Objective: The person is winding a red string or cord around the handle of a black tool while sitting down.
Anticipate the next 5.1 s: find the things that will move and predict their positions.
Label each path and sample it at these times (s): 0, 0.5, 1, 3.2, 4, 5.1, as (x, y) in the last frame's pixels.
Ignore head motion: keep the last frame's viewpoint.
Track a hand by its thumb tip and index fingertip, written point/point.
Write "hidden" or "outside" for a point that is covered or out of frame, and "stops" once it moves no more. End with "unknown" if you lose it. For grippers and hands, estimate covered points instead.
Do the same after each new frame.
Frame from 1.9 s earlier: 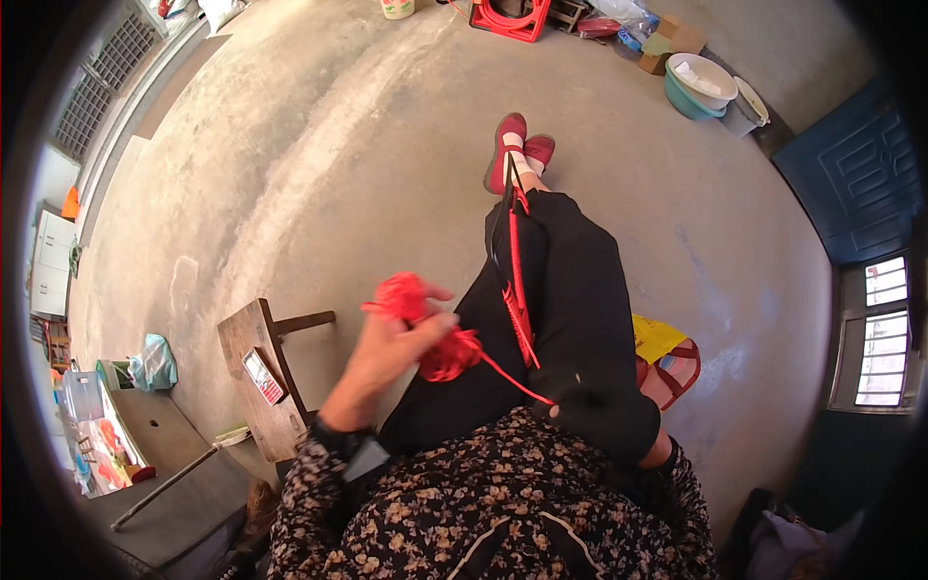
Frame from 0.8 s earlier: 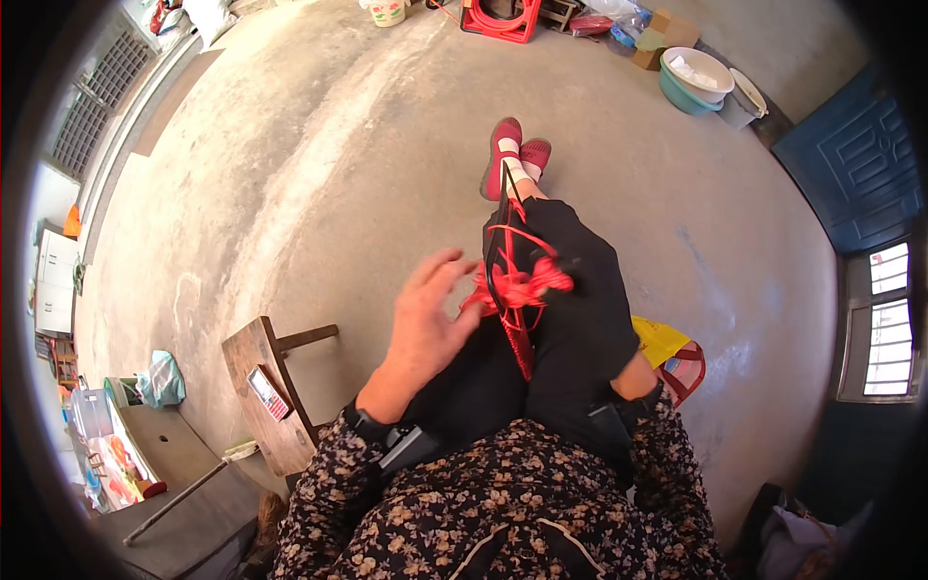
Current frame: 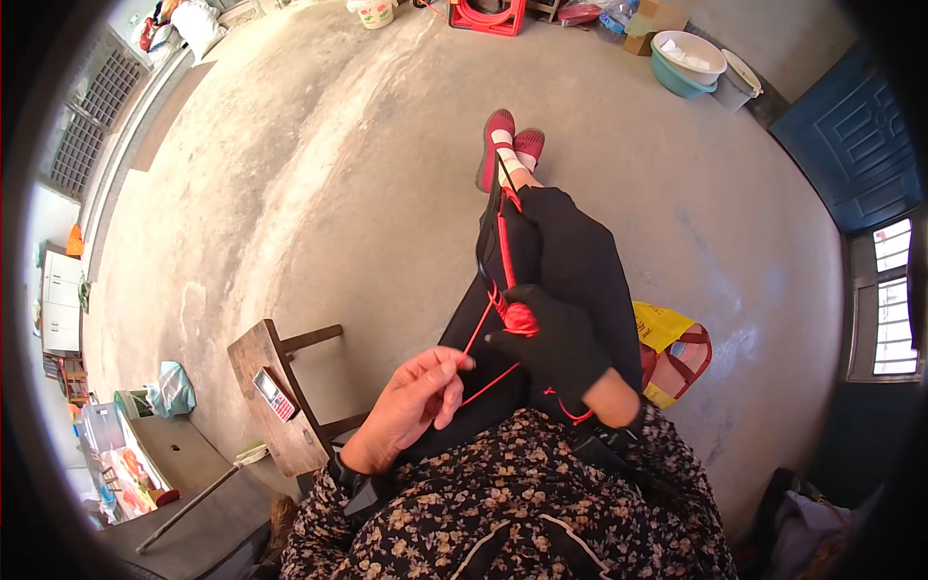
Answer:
bundle of red cord: (528, 326) (606, 324) (506, 347) (411, 282) (652, 418) (569, 294)
black metal frame partly wrapped in red cord: (502, 257) (502, 257) (479, 263) (496, 268) stops
left hand: (445, 356)/(463, 361) (444, 382)/(446, 406) (447, 400)/(452, 407) (424, 288)/(413, 265) (478, 345)/(510, 352) (366, 394)/(397, 357)
right hand: (504, 324)/(512, 299) (596, 354)/(600, 323) (482, 348)/(492, 327) (623, 269)/(629, 241) (657, 375)/(635, 334) (560, 290)/(568, 244)

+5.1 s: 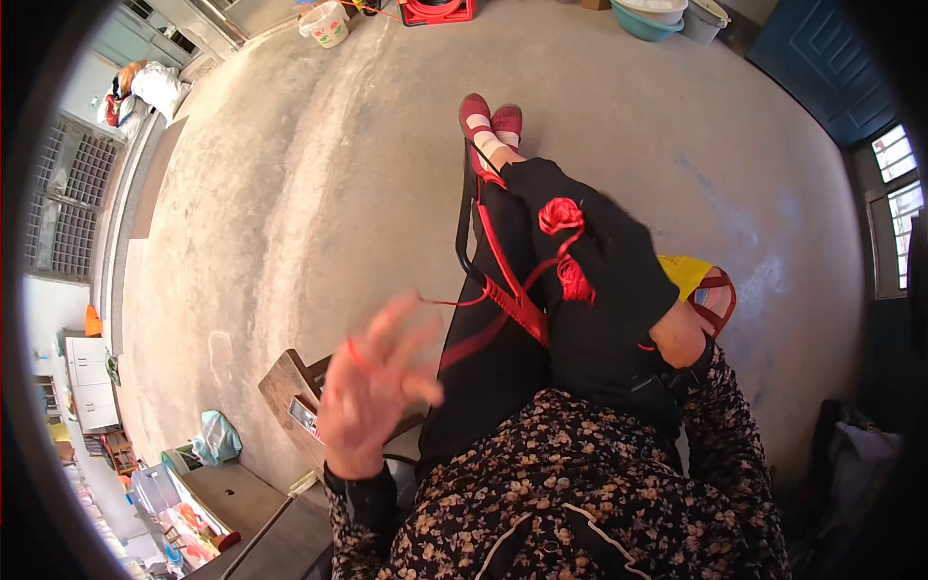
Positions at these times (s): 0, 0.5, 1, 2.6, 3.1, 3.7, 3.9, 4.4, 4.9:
bundle of red cord: (567, 249) (482, 284) (499, 313) (461, 313) (392, 254) (650, 388) (622, 319) (503, 307) (508, 308)
black metal frame partly wrapped in red cord: (490, 246) (490, 246) (490, 246) (490, 246) (490, 246) (490, 246) (490, 246) (479, 245) (459, 241)
left hand: (370, 385)/(396, 343) (419, 269)/(435, 266) (491, 331)/(493, 301) (495, 299)/(474, 279) (404, 270)/(403, 260) (444, 312)/(499, 312) (431, 339)/(455, 348) (446, 415)/(448, 426) (416, 287)/(432, 272)
right hand: (557, 247)/(554, 198) (528, 254)/(524, 211) (529, 277)/(519, 247) (601, 367)/(573, 351) (515, 238)/(518, 210) (657, 305)/(651, 241) (620, 286)/(600, 249) (494, 324)/(507, 305) (496, 348)/(503, 302)

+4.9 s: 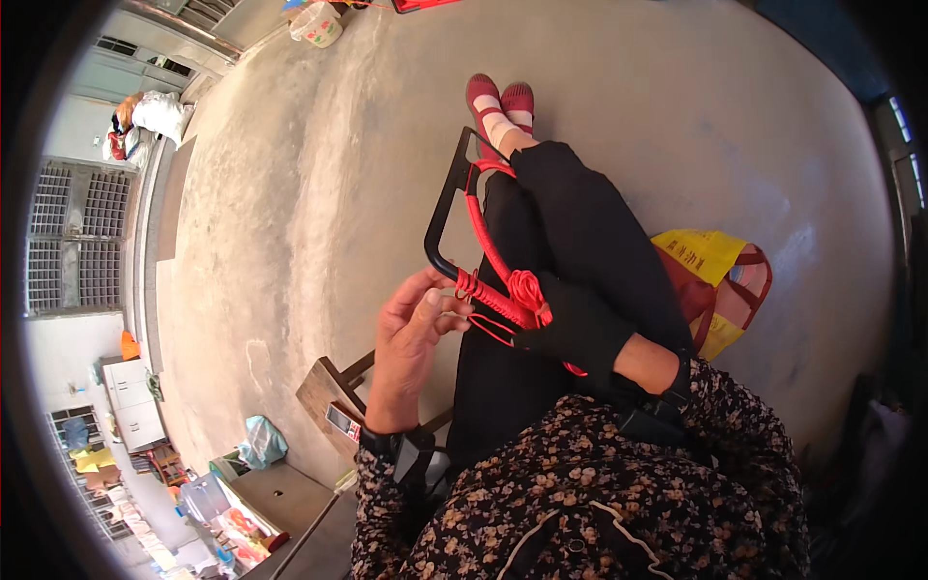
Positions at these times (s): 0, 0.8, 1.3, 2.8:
bundle of red cord: (531, 299) (525, 311) (622, 219) (288, 542)
black metal frame partly wrapped in red cord: (473, 235) (474, 241) (490, 232) (475, 208)
left hand: (431, 289)/(447, 271) (470, 311)/(481, 299) (412, 276)/(437, 242) (272, 566)/(259, 530)
right hand: (521, 342)/(526, 292) (527, 337)/(531, 303) (616, 211)/(621, 181) (474, 344)/(431, 304)

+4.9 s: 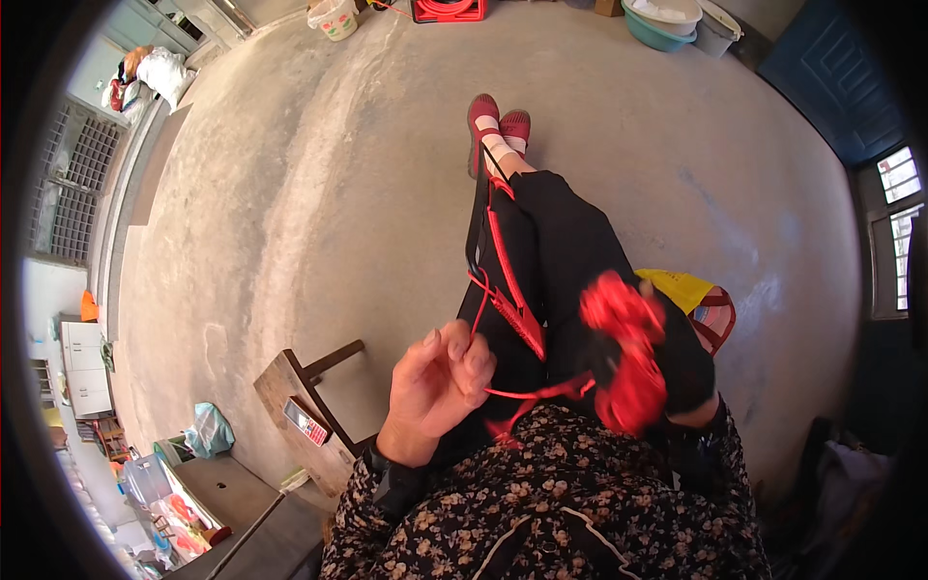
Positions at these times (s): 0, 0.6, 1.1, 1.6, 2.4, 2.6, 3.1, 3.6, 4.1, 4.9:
bundle of red cord: (626, 352) (540, 310) (484, 259) (292, 431) (471, 323) (467, 325) (483, 270) (637, 416) (497, 318) (473, 267)
black metal frame partly wrapped in red cord: (497, 249) (497, 249) (485, 249) (484, 233) (481, 249) stops
left hand: (421, 335)/(450, 355) (422, 402)/(433, 422) (479, 294)/(483, 266) (239, 406)/(259, 399) (500, 314)/(481, 299) (494, 313)/(472, 296) (465, 300)/(460, 278) (377, 318)/(427, 311) (432, 416)/(442, 422) (461, 292)/(468, 272)
right hand: (620, 309)/(594, 313) (508, 302)/(521, 287) (504, 267)/(504, 235) (467, 299)/(442, 249) (582, 435)/(559, 416) (594, 413)/(576, 389) (495, 286)/(495, 260) (615, 361)/(612, 335) (485, 337)/(490, 297) (487, 276)/(489, 238)

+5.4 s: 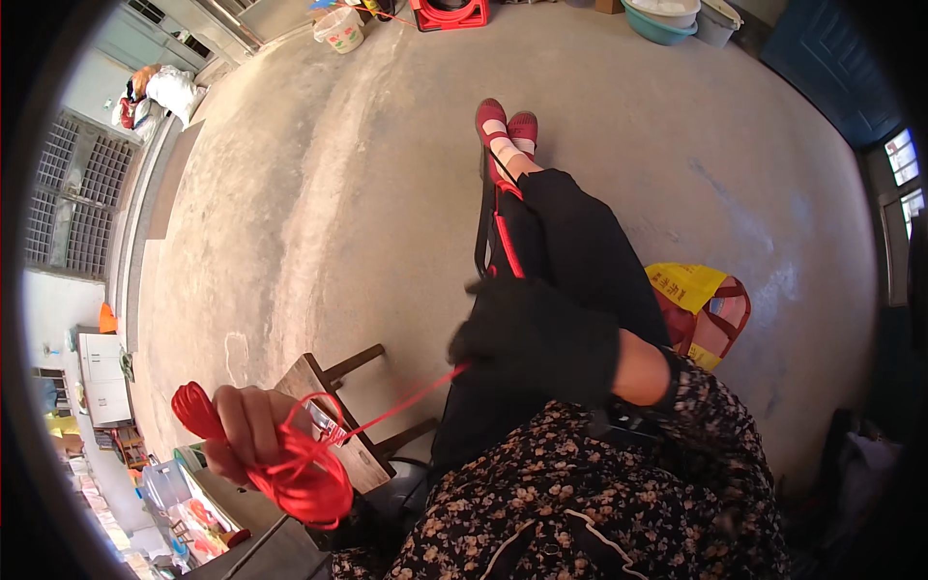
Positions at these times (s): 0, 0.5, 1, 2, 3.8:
bundle of red cord: (268, 457) (481, 319) (402, 260) (543, 301) (411, 350)
left hand: (214, 441)/(248, 442) (511, 317)/(494, 307) (418, 281)/(415, 260) (443, 363)/(467, 366) (413, 333)/(411, 325)
right hand: (479, 361)/(471, 338) (588, 417)/(574, 397) (555, 235)/(548, 202) (531, 304)/(532, 288) (543, 348)/(535, 344)

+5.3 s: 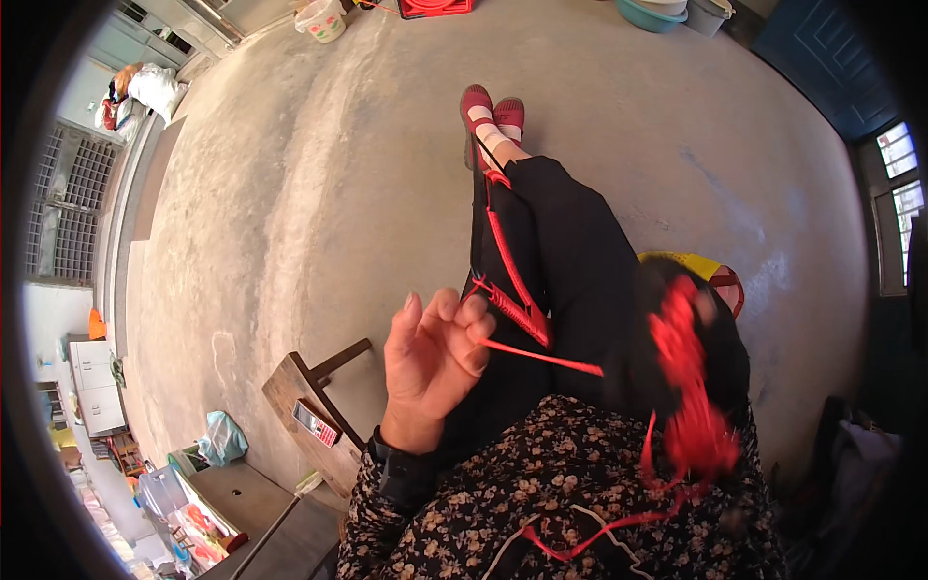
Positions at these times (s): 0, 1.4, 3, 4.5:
bundle of red cord: (689, 380) (502, 277) (500, 259) (565, 211)
left hand: (407, 299)/(456, 306) (469, 273)/(474, 262) (483, 282)/(479, 261) (450, 265)/(456, 232)
right hand: (631, 345)/(618, 305) (519, 239)/(519, 194) (538, 242)/(533, 210) (554, 219)/(558, 155)

